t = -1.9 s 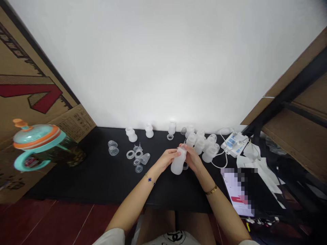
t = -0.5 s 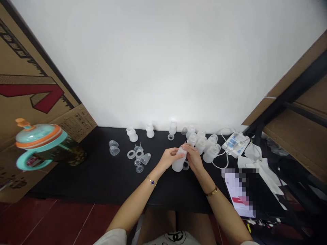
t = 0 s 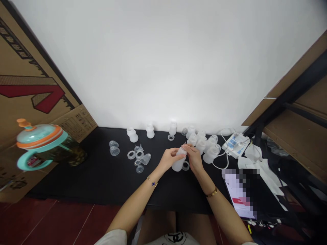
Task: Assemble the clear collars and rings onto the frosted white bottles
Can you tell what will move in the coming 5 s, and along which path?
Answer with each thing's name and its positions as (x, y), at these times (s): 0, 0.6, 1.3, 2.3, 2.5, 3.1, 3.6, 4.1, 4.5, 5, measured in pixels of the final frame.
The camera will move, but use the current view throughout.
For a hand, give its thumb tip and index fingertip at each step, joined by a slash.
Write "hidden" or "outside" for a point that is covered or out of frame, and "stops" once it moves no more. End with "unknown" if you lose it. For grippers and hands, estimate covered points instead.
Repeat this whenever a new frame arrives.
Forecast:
frosted baby bottle with collar and nipple: (179, 160) (179, 159) (178, 159) (175, 154) (176, 154) (173, 150) (177, 149) (178, 149) (177, 150) (174, 152)
clear dome bottle cap: (146, 159) (146, 159) (146, 159) (146, 159) (146, 159) (146, 159) (146, 159) (150, 153) (153, 147) (156, 140)
left hand: (186, 156)/(184, 152) (186, 156)/(184, 151) (184, 153)/(182, 151) (175, 143)/(178, 145) (175, 144)/(179, 145) (174, 143)/(175, 142) (168, 141)/(167, 139) (152, 160)/(148, 151) (158, 144)/(155, 139) (154, 135)/(155, 133)
right hand: (183, 146)/(182, 147) (183, 146)/(183, 148) (181, 146)/(178, 144) (182, 149)/(179, 146) (181, 148)/(180, 143) (172, 153)/(175, 145) (175, 154)/(178, 146) (176, 152)/(180, 146) (176, 154)/(178, 147) (174, 157)/(175, 148)

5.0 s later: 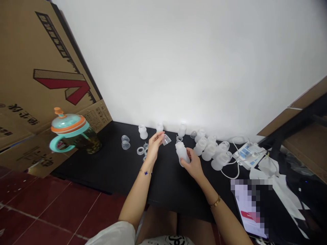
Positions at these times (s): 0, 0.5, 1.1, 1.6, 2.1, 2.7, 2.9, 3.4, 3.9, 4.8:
frosted baby bottle with collar and nipple: (182, 153) (181, 154) (184, 154) (186, 158) (185, 159) (185, 159) (184, 160) (186, 160) (186, 159) (182, 158)
clear dome bottle cap: (166, 140) (169, 149) (170, 150) (168, 152) (168, 150) (165, 151) (165, 151) (168, 151) (167, 151) (168, 144)
left hand: (164, 135)/(165, 132) (177, 142)/(177, 142) (178, 142)/(178, 144) (177, 146)/(178, 142) (178, 147)/(177, 147) (176, 149)/(177, 147) (175, 151)/(176, 148) (177, 151)/(175, 150) (178, 149)/(178, 149) (165, 138)/(168, 135)

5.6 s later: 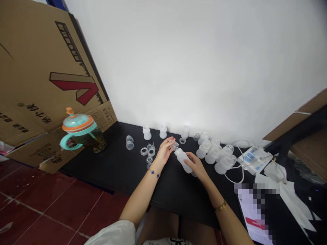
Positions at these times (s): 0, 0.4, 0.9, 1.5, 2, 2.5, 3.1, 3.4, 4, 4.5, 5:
left hand: (174, 141)/(173, 138) (178, 142)/(176, 140) (173, 139)/(176, 140) (181, 144)/(179, 141) (181, 143)/(177, 143) (181, 143)/(176, 143) (183, 145)/(178, 144) (183, 145)/(178, 144) stops
right hand: (184, 159)/(182, 157) (184, 159)/(183, 156) (184, 159)/(183, 155) (179, 162)/(179, 157) (179, 162)/(179, 158) (179, 162)/(179, 157) (179, 162)/(179, 157) (179, 162)/(179, 157) (179, 162)/(179, 158) (179, 162)/(179, 158) (178, 161)/(178, 162)

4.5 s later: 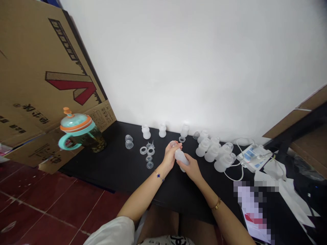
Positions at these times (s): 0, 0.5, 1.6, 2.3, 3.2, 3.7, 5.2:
right hand: (178, 160)/(179, 156) (178, 159)/(178, 161) (179, 159)/(178, 160) (179, 158)/(177, 159) (178, 158)/(178, 161) (179, 160)/(179, 161) (180, 160)/(182, 163)

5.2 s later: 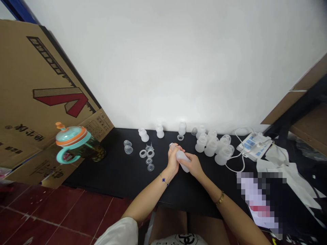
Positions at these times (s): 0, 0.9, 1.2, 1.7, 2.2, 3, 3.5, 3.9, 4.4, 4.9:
frosted baby bottle with collar and nipple: (183, 160) (184, 158) (183, 157) (186, 151) (187, 148) (186, 145) (192, 141) stops
clear dome bottle cap: (173, 146) (174, 145) (174, 144) (180, 140) (183, 140) (188, 139) (193, 136) stops
left hand: (180, 146)/(176, 145) (182, 146)/(179, 143) (181, 145)/(178, 143) (183, 145)/(183, 142) (187, 149)/(185, 143) (186, 150)/(185, 141) (183, 154)/(187, 143) (186, 153)/(187, 144) (184, 142)/(184, 135) (190, 127)/(194, 124)
right hand: (179, 159)/(182, 162) (180, 158)/(180, 158) (179, 158)/(179, 156) (183, 154)/(184, 147) (184, 151)/(187, 143) (186, 153)/(184, 150) (185, 152)/(184, 146) (187, 150)/(189, 141) (188, 149)/(188, 144) (186, 151)/(183, 150)

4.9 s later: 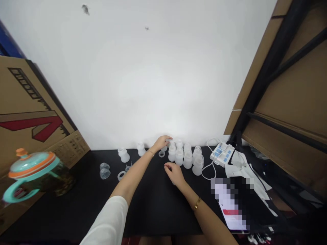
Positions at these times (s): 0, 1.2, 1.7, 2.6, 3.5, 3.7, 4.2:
frosted white open bottle: (179, 144) (179, 144) (177, 144) (155, 167) stops
left hand: (169, 142)/(172, 139) (161, 144)/(161, 143) (177, 140)/(178, 141) (157, 151)/(159, 147) (181, 150)/(182, 149) (181, 150)/(183, 149) (160, 143)/(159, 141)
right hand: (166, 166)/(163, 166) (163, 170)/(159, 171) stops

